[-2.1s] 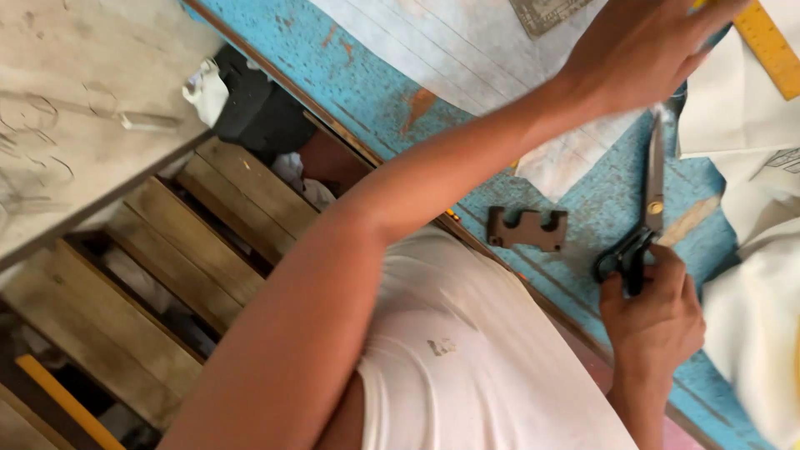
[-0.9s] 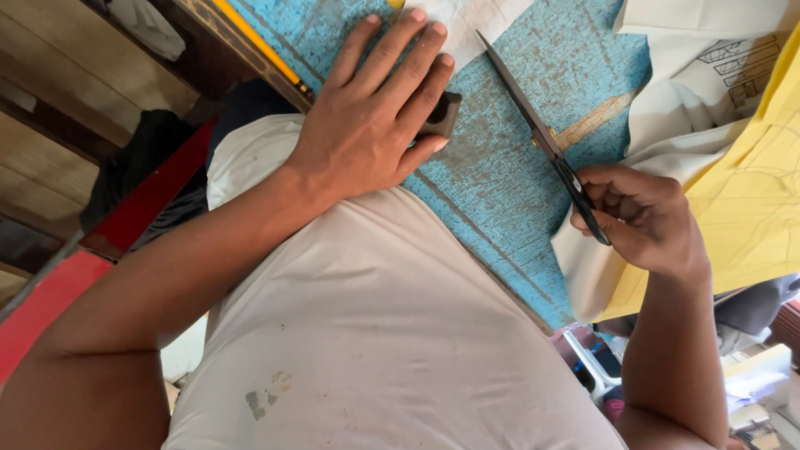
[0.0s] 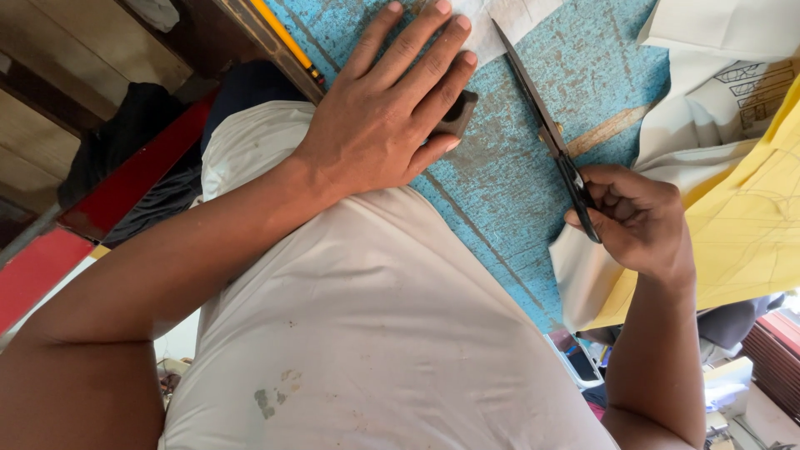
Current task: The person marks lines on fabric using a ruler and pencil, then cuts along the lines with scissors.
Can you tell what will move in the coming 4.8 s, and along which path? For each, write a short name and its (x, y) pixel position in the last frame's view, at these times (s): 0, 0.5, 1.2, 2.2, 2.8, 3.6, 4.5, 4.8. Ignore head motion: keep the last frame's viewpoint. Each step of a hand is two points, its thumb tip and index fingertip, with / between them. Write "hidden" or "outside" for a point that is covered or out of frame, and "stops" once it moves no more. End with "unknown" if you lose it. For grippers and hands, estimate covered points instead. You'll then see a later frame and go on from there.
black-handled tailor's scissors: (550, 132) (545, 124) (530, 104) (515, 70) (501, 38) outside outside outside
left hand: (462, 139)/(470, 59) (462, 144)/(473, 58) (464, 142)/(473, 56) (458, 141)/(468, 55) (456, 144)/(467, 54) (456, 145)/(463, 52) (452, 142)/(457, 47) (452, 141)/(455, 43)
right hand: (576, 214)/(579, 185) (569, 208)/(576, 179) (560, 187)/(564, 161) (546, 160)/(546, 132) (533, 130)/(529, 101) (511, 86)/(506, 63) (492, 57)/(489, 36) (483, 42)/(483, 23)

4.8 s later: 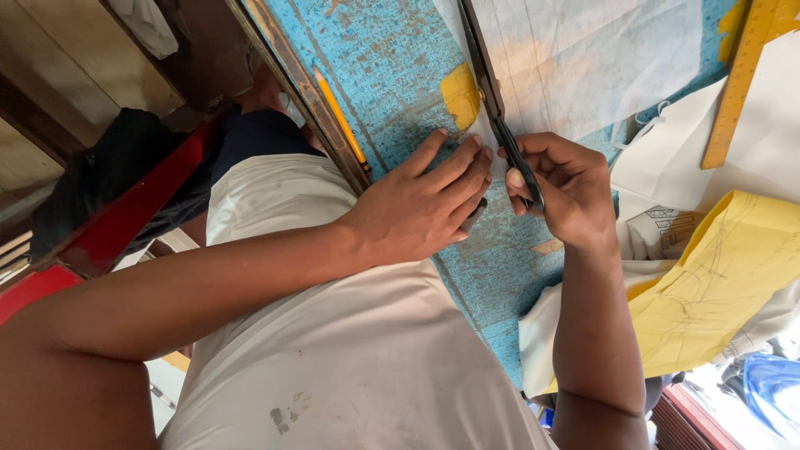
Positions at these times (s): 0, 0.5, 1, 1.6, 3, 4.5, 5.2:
black-handled tailor's scissors: (491, 95) (487, 79) (483, 59) (474, 32) outside outside outside
left hand: (467, 232)/(485, 166) (469, 232)/(485, 168) (470, 228)/(481, 172) (468, 226)/(482, 177) (457, 196)/(465, 179) (452, 190)/(455, 190) (451, 196)/(456, 196)
right hand: (508, 173)/(507, 157) (505, 155)/(504, 141) (500, 138)/(500, 125) (496, 117)/(497, 112) (470, 36)/(467, 36) outside outside

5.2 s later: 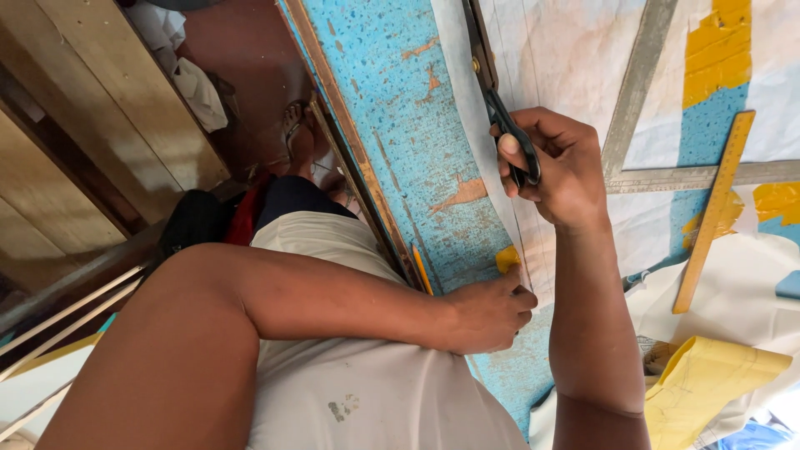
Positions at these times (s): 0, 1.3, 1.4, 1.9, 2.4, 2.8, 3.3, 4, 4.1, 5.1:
black-handled tailor's scissors: (484, 65) outside outside outside outside outside outside outside outside outside
left hand: (492, 322)/(495, 321) (479, 328)/(491, 331) (478, 326)/(490, 330) (473, 329)/(488, 327) (466, 331)/(484, 323) (463, 330)/(482, 319) (465, 331)/(480, 318) (461, 332)/(483, 317) (462, 331)/(483, 317) (488, 331)/(495, 330)
right hand: (501, 134)/(497, 136) (479, 48)/(475, 59) (477, 40)/(474, 51) (467, 2)/(465, 20) outside outside outside outside outside outside

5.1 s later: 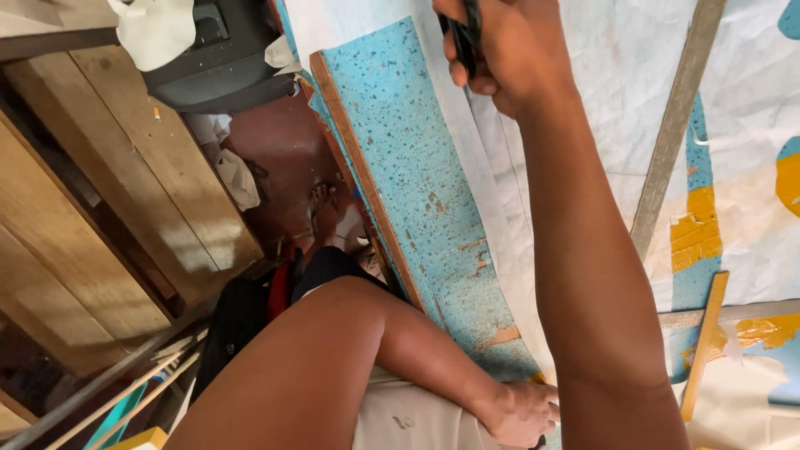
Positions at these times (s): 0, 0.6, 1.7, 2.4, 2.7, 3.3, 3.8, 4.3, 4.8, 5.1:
black-handled tailor's scissors: (465, 25) (516, 236) outside (580, 426) (580, 427) (577, 422) (576, 418) (575, 416) stops
narrow white fabric strip: (475, 162) (481, 200) (341, 355) hidden hidden hidden hidden hidden hidden hidden
left hand: (517, 432)/(521, 428) (513, 355)/(528, 349) (488, 401)/(484, 375) outside/(570, 412) (555, 440)/(565, 408) (551, 437)/(562, 406) (548, 435)/(562, 405) (548, 436)/(562, 404) (548, 437)/(561, 404) (553, 442)/(565, 406)
right hand: outside/(460, 28) (545, 324)/(541, 281) outside outside outside outside outside outside/(587, 449) stops

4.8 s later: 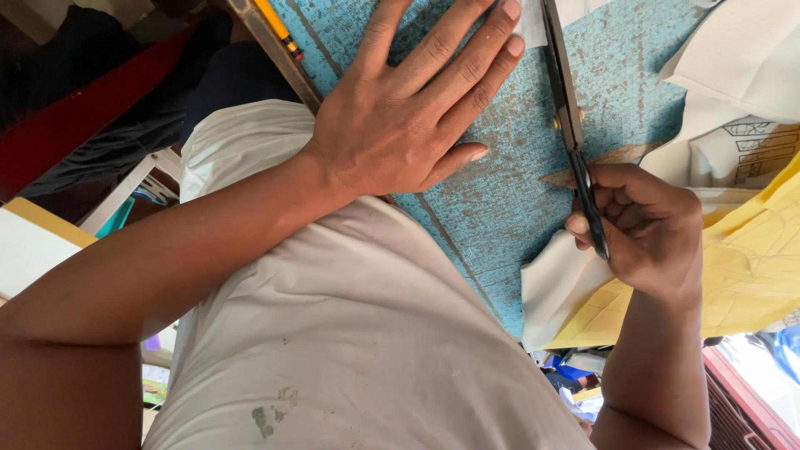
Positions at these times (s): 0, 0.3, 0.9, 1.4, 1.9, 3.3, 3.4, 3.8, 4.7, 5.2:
black-handled tailor's scissors: (569, 120) (566, 111) (556, 93) (556, 71) (555, 46) outside outside outside outside outside
left hand: (492, 142)/(516, 40) (497, 143)/(524, 37) (495, 149)/(525, 40) (493, 149)/(528, 39) (493, 148)/(526, 38) (490, 149)/(521, 38) (492, 148)/(522, 38) (491, 150)/(523, 34) (485, 154)/(520, 38) (473, 161)/(516, 42)
right hand: (580, 210)/(583, 181) (581, 204)/(579, 177) (566, 198)/(570, 171) (560, 184)/(566, 158) (561, 166)/(568, 140) (546, 96)/(549, 73) (544, 90)/(547, 68) (540, 62)/(547, 44) (522, 32)/(527, 5) outside

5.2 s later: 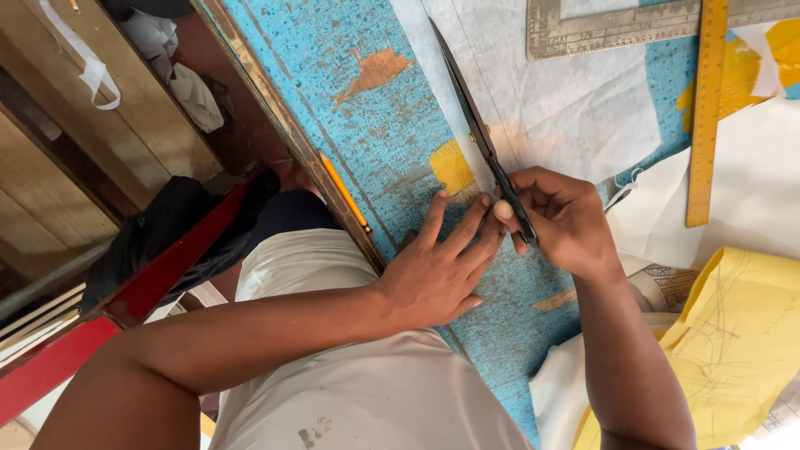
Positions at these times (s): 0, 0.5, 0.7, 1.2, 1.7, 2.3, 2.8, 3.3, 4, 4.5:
black-handled tailor's scissors: (481, 134) (478, 123) (475, 119) (469, 105) (463, 87) (455, 71) (443, 43) (426, 8) outside outside
left hand: (481, 294)/(501, 228) (479, 295)/(502, 229) (479, 293)/(502, 228) (479, 293)/(501, 229) (474, 297)/(496, 233) (474, 300)/(490, 237) (471, 299)/(488, 237) (469, 273)/(484, 238) (468, 276)/(478, 259) (469, 276)/(478, 258)
right hand: (495, 210)/(497, 197) (490, 198)/(493, 185) (488, 195)/(492, 183) (481, 179)/(485, 172) (476, 165)/(481, 160) (472, 144)/(477, 143) (461, 118)/(466, 119) (449, 86)/(455, 92) (429, 49)/(443, 66) (414, 13)/(431, 38)

